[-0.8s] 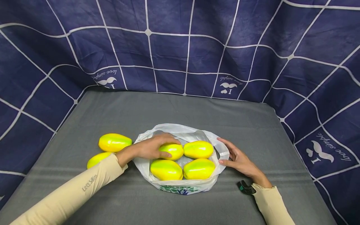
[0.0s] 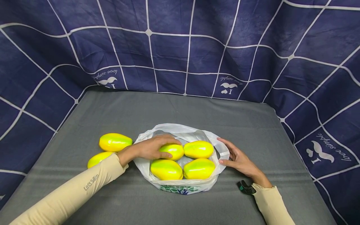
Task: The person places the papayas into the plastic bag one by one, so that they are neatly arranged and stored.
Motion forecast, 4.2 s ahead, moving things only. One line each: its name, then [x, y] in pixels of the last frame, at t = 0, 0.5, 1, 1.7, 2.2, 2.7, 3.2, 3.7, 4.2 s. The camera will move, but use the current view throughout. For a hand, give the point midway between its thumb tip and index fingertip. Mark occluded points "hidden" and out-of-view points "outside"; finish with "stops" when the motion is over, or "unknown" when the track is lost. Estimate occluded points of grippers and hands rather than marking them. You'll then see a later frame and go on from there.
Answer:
yellow papaya: [116, 142] [116, 142] [116, 142] [116, 142] [116, 142] [116, 142] [117, 142] [117, 141] [118, 126]

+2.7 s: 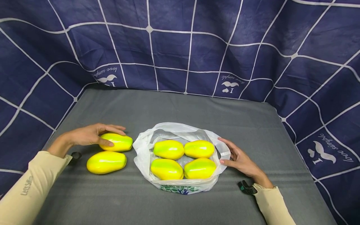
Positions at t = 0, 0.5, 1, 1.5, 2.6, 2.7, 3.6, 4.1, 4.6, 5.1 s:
yellow papaya: [116, 142] [117, 142] [116, 141] [117, 127] [159, 130] [162, 131] [173, 133] [173, 133] stops
left hand: [116, 142] [116, 143] [116, 140] [118, 125] [161, 130] [164, 131] [175, 134] [175, 134] [173, 134] [171, 138]

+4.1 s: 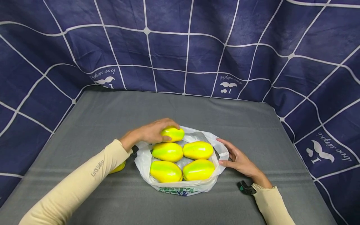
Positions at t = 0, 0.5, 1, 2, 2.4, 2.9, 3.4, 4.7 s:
left hand: [173, 135] [171, 135] [170, 139] [170, 137] [170, 137] [168, 133] [153, 126] [115, 159]

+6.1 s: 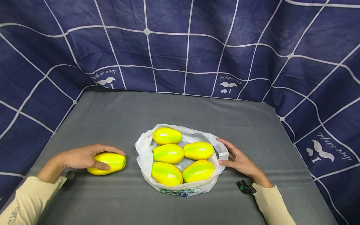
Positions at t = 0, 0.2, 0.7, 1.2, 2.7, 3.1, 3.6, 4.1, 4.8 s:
yellow papaya: [106, 163] [108, 162] [110, 152] [124, 140] [182, 131] [186, 133] [190, 134] [196, 135] [197, 138]
left hand: [113, 163] [114, 162] [116, 151] [129, 139] [189, 133] [193, 136] [197, 136] [202, 137] [202, 135]

